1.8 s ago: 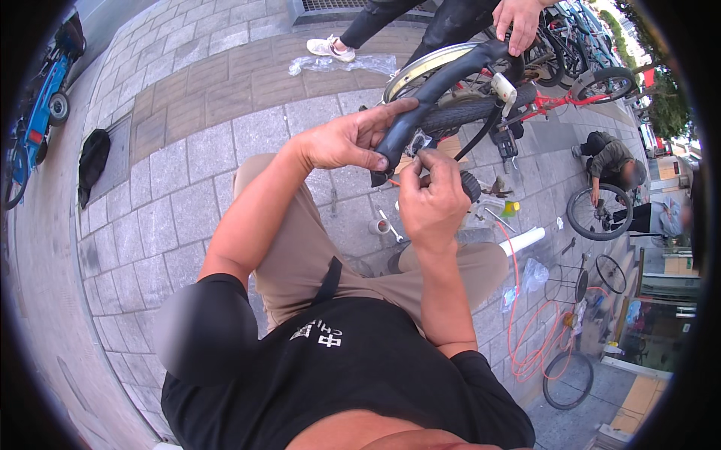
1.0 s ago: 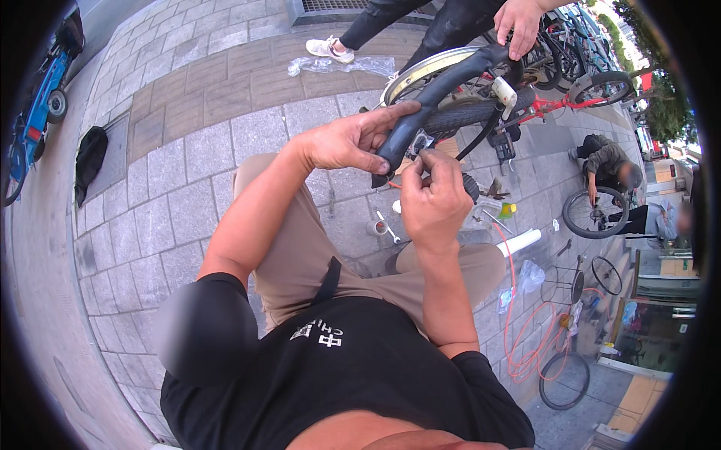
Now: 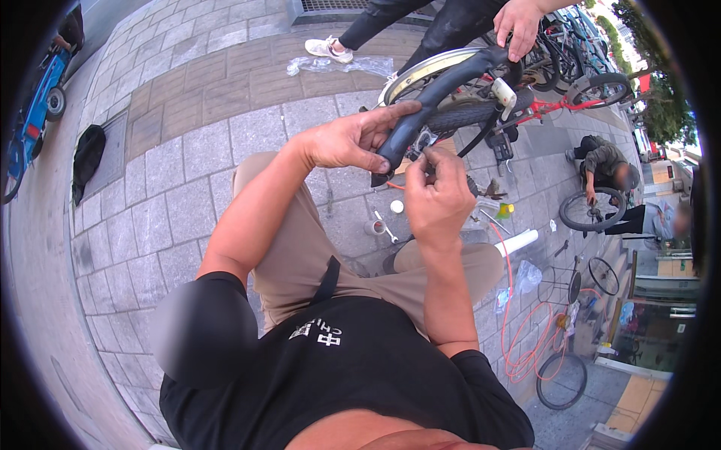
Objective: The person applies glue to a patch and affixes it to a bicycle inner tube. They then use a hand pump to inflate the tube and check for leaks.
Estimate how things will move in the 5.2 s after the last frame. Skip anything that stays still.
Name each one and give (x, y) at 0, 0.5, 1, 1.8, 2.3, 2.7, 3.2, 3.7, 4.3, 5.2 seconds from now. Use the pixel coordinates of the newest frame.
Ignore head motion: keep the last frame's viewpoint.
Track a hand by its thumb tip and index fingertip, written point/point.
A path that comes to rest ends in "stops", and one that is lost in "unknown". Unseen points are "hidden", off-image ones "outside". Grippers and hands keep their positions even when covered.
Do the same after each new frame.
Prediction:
black bicycle inner tube: (429, 98) (430, 98) (430, 97) (430, 98) (428, 96) (413, 98) (434, 100) (447, 102) (424, 88) (420, 79)
small round rubber patch: (422, 142) (411, 142) (406, 140) (404, 140) (395, 144) hidden hidden hidden hidden (379, 111)
left hand: (389, 170)/(418, 107) (389, 171)/(419, 107) (387, 171)/(419, 107) (385, 172)/(419, 108) (374, 166)/(397, 109) (378, 148)/(374, 140) (396, 149)/(390, 142) (397, 165)/(397, 155) (383, 124)/(379, 113) (371, 92)/(376, 105)
right hand: (422, 162)/(429, 153) (408, 164)/(415, 155) (405, 160)/(412, 151) (403, 163)/(409, 151) (400, 143)/(394, 141) (388, 133)/(385, 137) (421, 121)/(412, 126) (430, 139)/(415, 139) (402, 120)/(392, 121) (370, 122)/(372, 127)

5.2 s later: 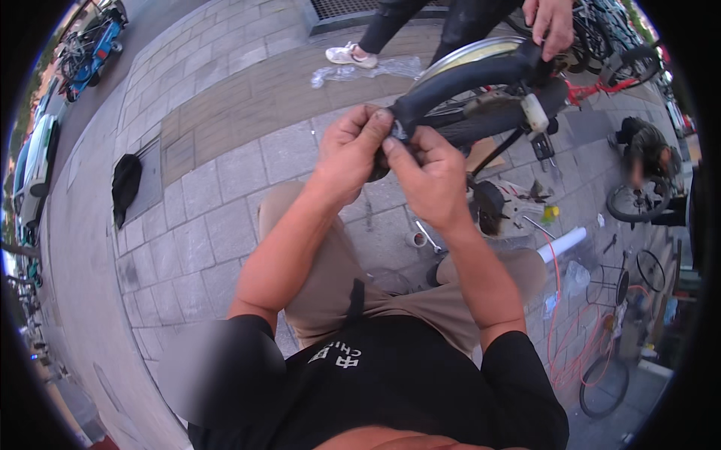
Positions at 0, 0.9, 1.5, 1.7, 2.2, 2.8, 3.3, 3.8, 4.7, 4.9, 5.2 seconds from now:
black bicycle inner tube: (439, 88) (446, 99) (441, 104) (443, 103) (444, 103) (446, 101) (455, 113) (448, 115) (444, 113) stops
small round rubber patch: (398, 130) (404, 136) (403, 138) (406, 138) (406, 135) (408, 137) (413, 144) (407, 140) (398, 141) (398, 141) (404, 139)
clear plastic patch film: hidden hidden (407, 141) (417, 142) (406, 138) (417, 134) (436, 134) hidden hidden hidden hidden
left hand: (386, 110)/(394, 123) (396, 111)/(402, 127) (396, 115)/(403, 130) (396, 115)/(403, 129) (396, 114)/(403, 126) (398, 115)/(404, 130) (404, 121)/(411, 134) (398, 117)/(404, 132) (390, 119)/(397, 133) (390, 114)/(398, 129) (398, 121)/(403, 133)
right hand: (389, 144)/(392, 149) (409, 165)/(407, 148) (418, 143)/(417, 140) (428, 140)/(430, 131) (408, 158)/(412, 145) (421, 137)/(420, 136) (447, 135)/(443, 131) (425, 215)/(435, 212) (415, 185)/(421, 206) (423, 140)/(411, 162) (415, 120)/(408, 133)

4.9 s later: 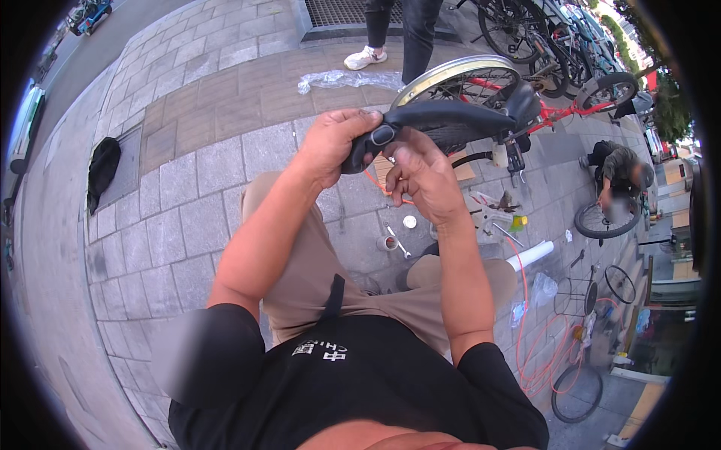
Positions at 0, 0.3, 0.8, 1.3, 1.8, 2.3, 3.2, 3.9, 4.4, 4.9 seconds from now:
black bicycle inner tube: (426, 112) (427, 108) (420, 104) (421, 117) (422, 106) (410, 110) (411, 99) stops
small round rubber patch: (382, 135) (388, 133) (390, 136) (397, 151) (394, 136) hidden hidden (355, 139) (349, 122) hidden
left hand: (376, 111)/(382, 125) (384, 116)/(386, 128) (389, 133)/(389, 136) (393, 169)/(392, 153) (394, 149)/(386, 143) (360, 142)/(359, 138) (342, 129)/(346, 133) (339, 132)/(346, 135) (333, 113)/(347, 117) (332, 125)/(336, 129)
right hand: (406, 134)/(392, 154) (399, 116)/(391, 129) (401, 122)/(394, 128) (412, 128)/(402, 139) (400, 121)/(392, 123) (378, 141)/(361, 148) (367, 139)/(351, 139) (365, 159)/(358, 158) (356, 139)/(365, 144) (374, 124)/(362, 131)

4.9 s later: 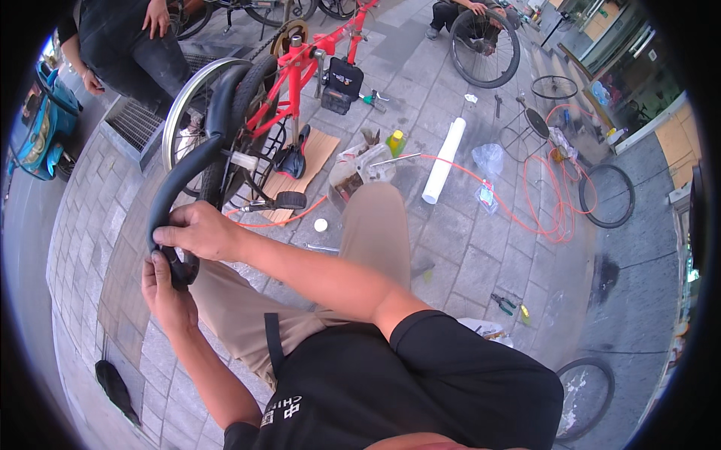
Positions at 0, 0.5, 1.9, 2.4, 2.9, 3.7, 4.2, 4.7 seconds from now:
left hand: (153, 255)/(161, 251) (146, 250)/(156, 246) (161, 247)/(171, 259) (163, 245)/(172, 246) (168, 252)/(177, 260) (161, 255)/(171, 263) (161, 250)/(169, 245) (167, 239)/(179, 237)
right hand: (160, 236)/(165, 243) (152, 236)/(159, 245) (176, 242)/(180, 245) (172, 228)/(165, 238) (176, 239)/(171, 246) (170, 242)/(169, 246) (171, 225)/(163, 235) (184, 221)/(180, 230)

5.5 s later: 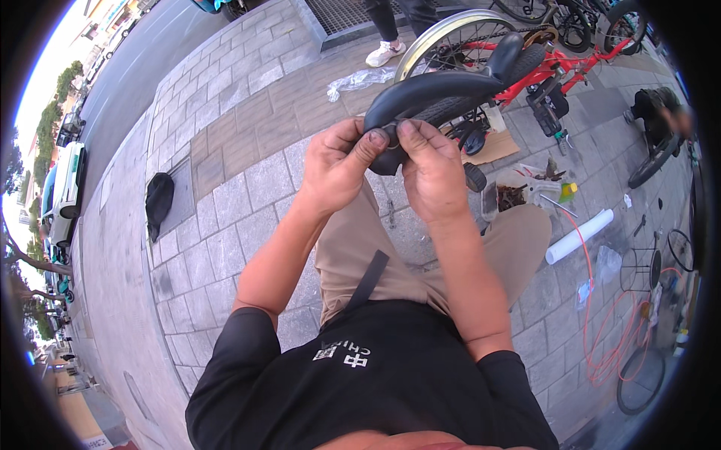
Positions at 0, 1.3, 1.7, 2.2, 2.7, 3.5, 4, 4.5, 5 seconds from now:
black bicycle inner tube: (417, 90) (413, 88) (410, 84) (415, 90) (415, 85) (415, 84) (405, 82) (406, 79) (416, 83)
small round rubber patch: (389, 135) (381, 131) (379, 121) hidden hidden (384, 134) hidden hidden hidden
left hand: (383, 136)/(385, 134) (377, 141)/(377, 136) (378, 130)/(378, 131) (366, 143)/(364, 133) (400, 136)/(396, 132) (375, 140)/(368, 138) (357, 133)/(351, 142) (346, 130)/(343, 140) (367, 137)/(364, 139)
right hand: (406, 124)/(388, 126) (396, 130)/(381, 132) (391, 125)/(378, 124) (392, 134)/(391, 139) (420, 120)/(398, 108) (388, 117)/(380, 125) (366, 132)/(356, 130) (361, 128)/(350, 130) (363, 122)/(352, 128)

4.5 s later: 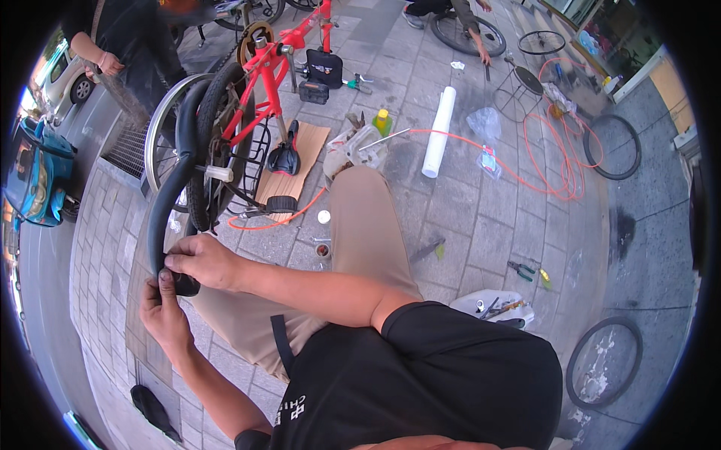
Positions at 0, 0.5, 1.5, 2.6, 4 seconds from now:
black bicycle inner tube: (166, 200) (167, 200) (160, 200) (159, 203) (154, 213)
left hand: (163, 272)/(171, 278) (167, 271)/(171, 271) (155, 269)/(164, 263) (162, 273)/(168, 267) (168, 261)/(176, 255)
right hand: (169, 262)/(168, 268) (166, 257)/(164, 267) (153, 263)/(153, 269) (157, 265)/(159, 270) (161, 246)/(164, 256)

